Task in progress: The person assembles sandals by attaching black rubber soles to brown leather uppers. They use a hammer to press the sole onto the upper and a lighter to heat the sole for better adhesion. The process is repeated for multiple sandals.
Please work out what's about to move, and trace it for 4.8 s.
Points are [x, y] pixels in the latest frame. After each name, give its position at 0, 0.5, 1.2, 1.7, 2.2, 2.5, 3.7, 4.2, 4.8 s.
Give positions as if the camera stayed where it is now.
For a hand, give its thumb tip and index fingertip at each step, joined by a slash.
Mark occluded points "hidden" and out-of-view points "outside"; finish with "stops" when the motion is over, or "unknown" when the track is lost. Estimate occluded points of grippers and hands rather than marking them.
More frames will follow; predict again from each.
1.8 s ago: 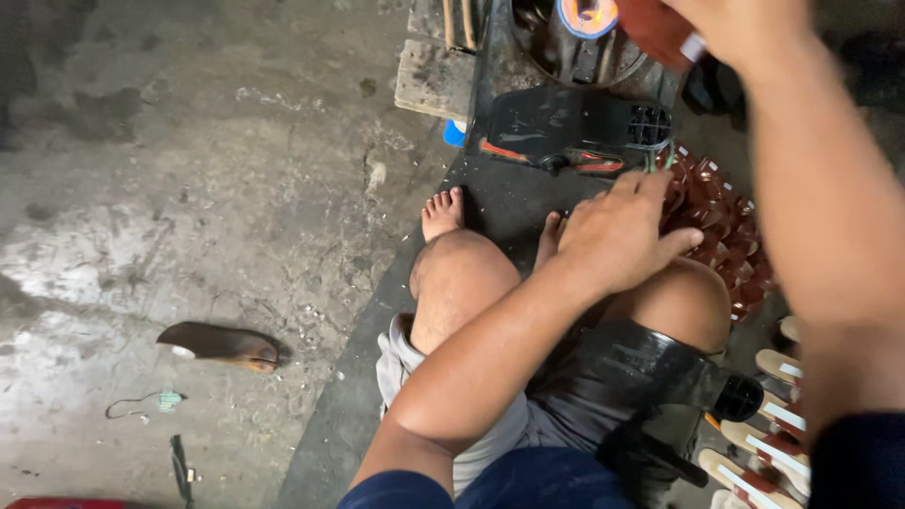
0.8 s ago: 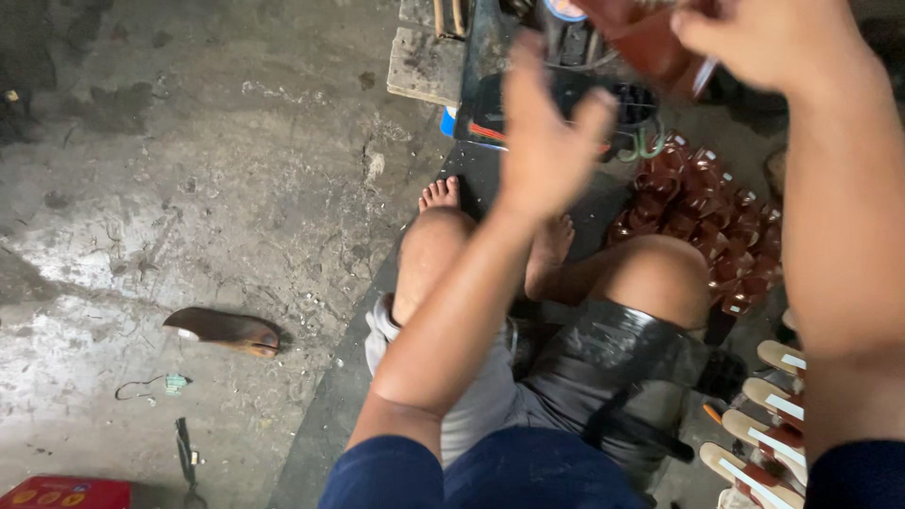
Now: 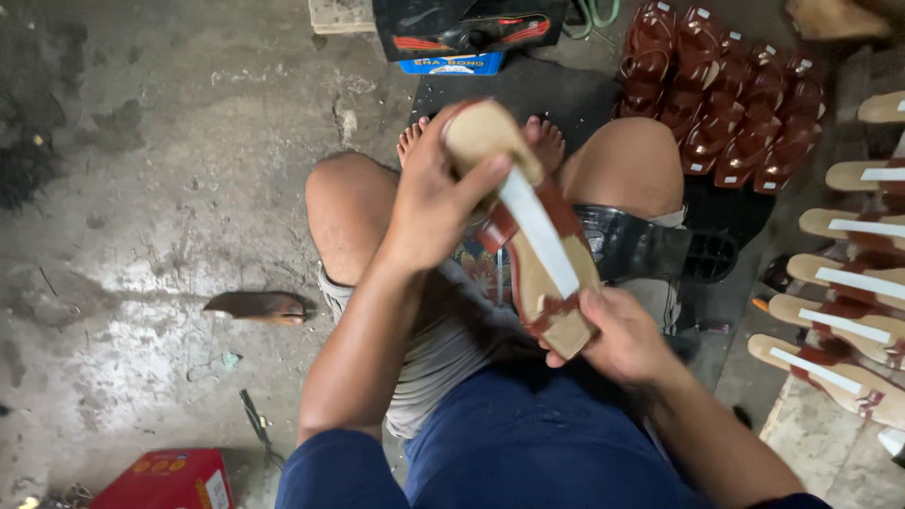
brown leather sandal upper: [526, 229] [523, 289] [530, 287] [523, 307] [519, 306] [523, 318] [592, 242] [578, 288] [591, 295]
black rubber sole: [651, 247] [635, 248] [609, 344] [586, 350] [583, 356] [583, 363] [609, 300] [591, 335] [610, 340]
left hand: [510, 159]/[498, 108] [505, 244]/[491, 203] [483, 268]/[522, 214] [490, 295]/[524, 237] [526, 318]/[530, 237] [551, 323]/[544, 253] [488, 315]/[474, 272] [561, 361]/[539, 338] [581, 339]/[574, 283]
right hand: [598, 292]/[557, 298] [734, 246]/[724, 246] [617, 301]/[606, 262] [585, 312]/[586, 268] [582, 322]/[581, 275] [582, 332]/[577, 286] [682, 305]/[699, 293] [639, 318]/[645, 295] [637, 326]/[643, 302]

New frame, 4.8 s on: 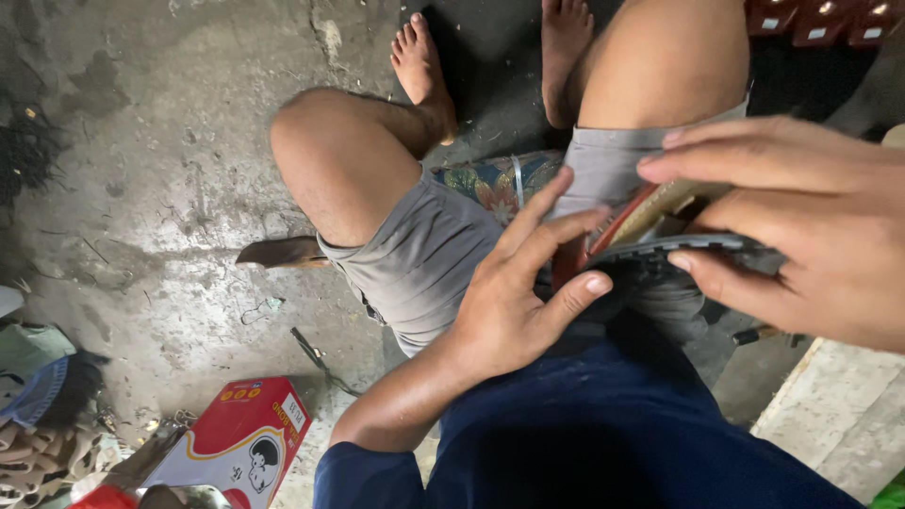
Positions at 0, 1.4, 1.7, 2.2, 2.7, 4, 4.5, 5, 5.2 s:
brown leather sandal upper: [622, 226] [619, 264] [645, 208] [627, 206] [613, 194] [569, 199] [582, 192] [610, 138] [602, 140]
black rubber sole: [651, 262] [635, 298] [632, 266] [638, 269] [612, 252] [547, 240] [594, 157] [643, 90] [639, 106]
left hand: [610, 283]/[599, 214] [594, 308]/[597, 287] [575, 262]/[587, 244] [593, 250]/[611, 184] [563, 236]/[571, 207] [430, 167]/[409, 137] [555, 218]/[527, 147] [623, 128]/[614, 93] [625, 138]/[605, 117]
right hand: [683, 260]/[692, 228] [658, 318]/[704, 303] [670, 279]/[705, 221] [657, 246]/[670, 208] [649, 236]/[678, 189] [603, 232]/[588, 191] [664, 176]/[702, 105] [704, 119]/[730, 86] [700, 125]/[722, 104]

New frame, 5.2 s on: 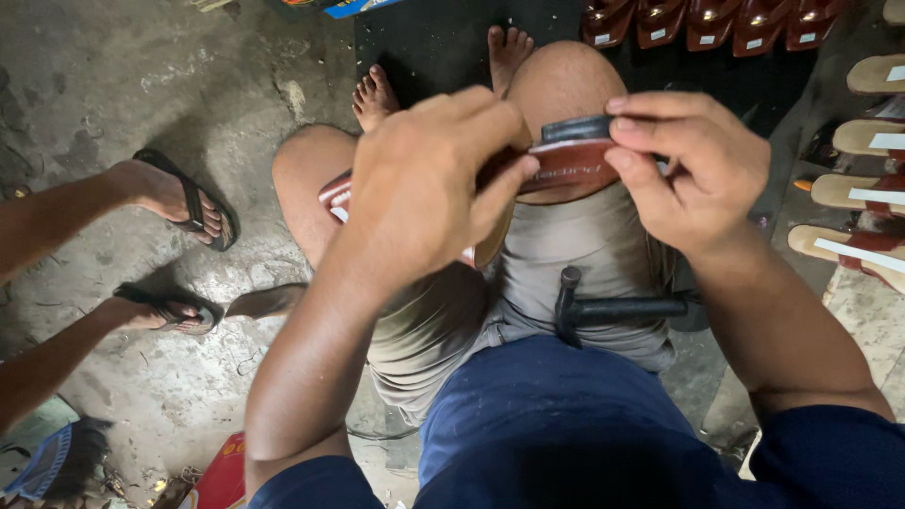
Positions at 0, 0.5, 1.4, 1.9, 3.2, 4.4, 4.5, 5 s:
brown leather sandal upper: [516, 170] [546, 177] [474, 191] [496, 209] [604, 298] [448, 314] [449, 314] [460, 257]
black rubber sole: [544, 136] [546, 159] [473, 166] [501, 195] [611, 213] [443, 285] [443, 283] [456, 228]
black-handled hammer: [615, 307] [615, 307] [615, 307] [615, 307] [615, 307] [583, 319] [588, 320] [633, 187]
left hand: [531, 169]/[509, 151] [530, 191]/[532, 168] [542, 186]/[544, 159] [564, 223]/[549, 207] [581, 328]/[540, 253] [470, 311]/[439, 260] [470, 304]/[439, 257] [390, 282]/[336, 241]
right hand: [609, 145]/[624, 125] [604, 185]/[608, 131] [558, 185]/[563, 142] [541, 139]/[536, 87] [674, 268]/[680, 212] [485, 314]/[484, 290] [487, 310]/[480, 288] [545, 244]/[544, 222]

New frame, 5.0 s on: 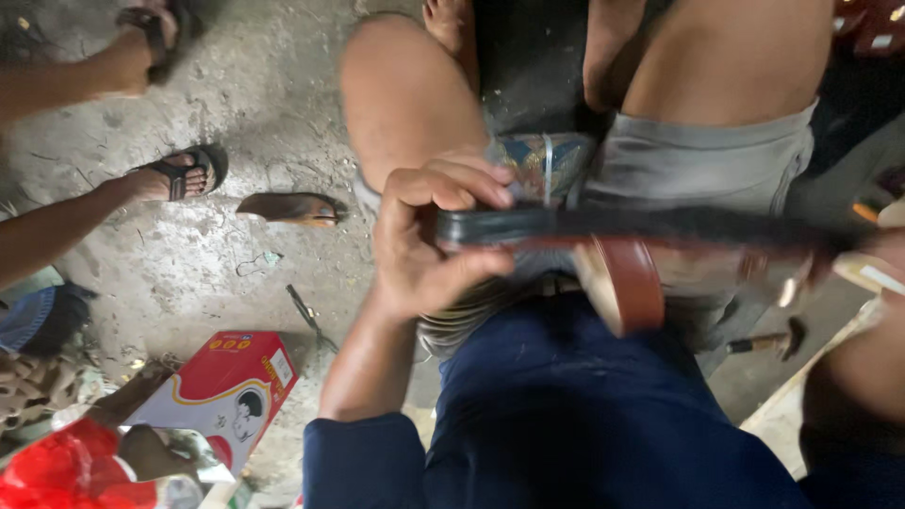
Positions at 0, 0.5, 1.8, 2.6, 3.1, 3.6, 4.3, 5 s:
brown leather sandal upper: [629, 262] [633, 195] [603, 225] [604, 232] [598, 224] [613, 239] [618, 275] [610, 287]
black rubber sole: [636, 226] [641, 151] [631, 229] [629, 237] [623, 228] [637, 243] [656, 272] [656, 284]
black-handled hammer: [802, 219] [840, 129] [725, 330] [722, 321] [710, 330] [733, 306] [781, 345] [814, 311]
left hand: [522, 262]/[479, 199] [504, 229]/[526, 192] [615, 280]/[579, 135] [604, 331]/[586, 163] [612, 313]/[579, 154] [618, 296]/[561, 101] [632, 325]/[613, 180] [638, 295]/[630, 185]
right hand: [717, 270]/[734, 247] [791, 151]/[803, 126] [658, 330]/[663, 308] [651, 342]/[649, 321] [644, 317]/[659, 301] [664, 316]/[668, 293] [697, 342]/[708, 321] [711, 316]/[719, 290]

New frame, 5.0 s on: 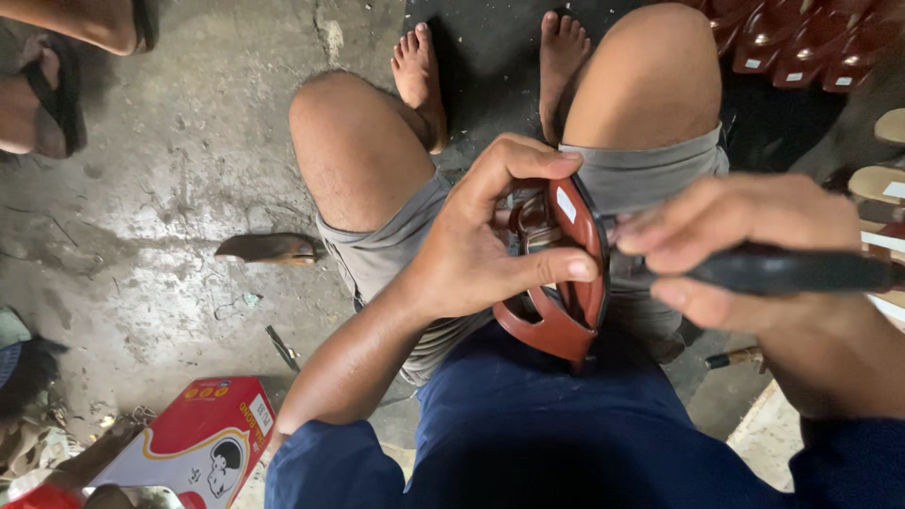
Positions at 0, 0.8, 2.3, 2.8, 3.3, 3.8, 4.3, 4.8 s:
brown leather sandal upper: [563, 269] [579, 287] [510, 262] [519, 252] [537, 263] [535, 258] [523, 244] [551, 238]
black rubber sole: [604, 262] [626, 259] [529, 257] [537, 253] [553, 269] [555, 266] [548, 253] [565, 250]
black-handled hammer: [742, 270] [780, 250] [658, 324] [677, 341] [658, 329] [675, 313] [634, 363] [663, 339]
left hand: [589, 274]/[570, 173] [616, 279]/[605, 201] [553, 337]/[547, 321] [561, 355]/[564, 261] [555, 343]/[563, 240] [571, 323]/[581, 238] [547, 290]/[480, 172] [578, 331]/[567, 207]
right hand: [657, 287]/[658, 261] [708, 294]/[689, 264] [605, 345]/[609, 326] [617, 366]/[614, 349] [605, 348]/[602, 331] [614, 330]/[607, 302] [574, 346]/[603, 303] [610, 342]/[612, 327]

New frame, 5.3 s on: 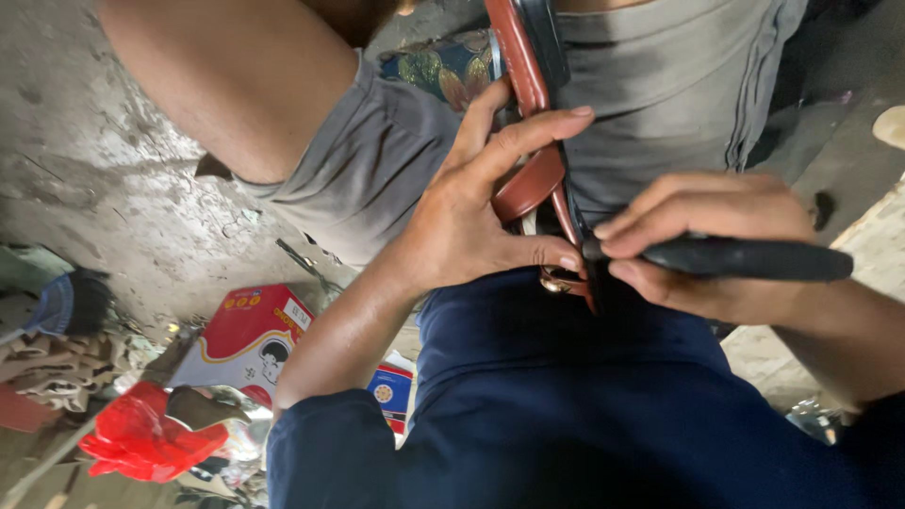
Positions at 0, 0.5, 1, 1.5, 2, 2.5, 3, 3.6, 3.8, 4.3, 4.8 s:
brown leather sandal upper: [542, 156] [574, 173] [582, 188] [582, 184] [570, 186] outside [541, 73] [532, 146] [533, 172] [558, 193] outside
black rubber sole: [566, 170] [605, 182] [610, 183] [610, 174] [604, 178] hidden hidden hidden hidden [560, 87] hidden
black-handled hammer: [714, 257] [714, 219] [698, 208] [711, 186] [710, 126] [732, 143] [754, 161] stops
left hand: [573, 265]/[577, 126] [563, 204]/outside [587, 208]/[563, 21] [578, 187]/[566, 9] [571, 185]/[564, 11] [630, 200]/[568, 127] [533, 100]/[524, 63] [471, 111]/[471, 61] [454, 230]/[444, 103] [515, 135]/[540, 63] outside
right hand: [612, 267]/[616, 243] [650, 248]/[648, 226] [645, 229]/[644, 205] [654, 214]/[652, 189] [650, 192]/[631, 169] [656, 206]/[700, 40] [578, 144]/[565, 124] [580, 200]/[544, 189] [588, 205]/[574, 193] [607, 235]/[591, 222] outside

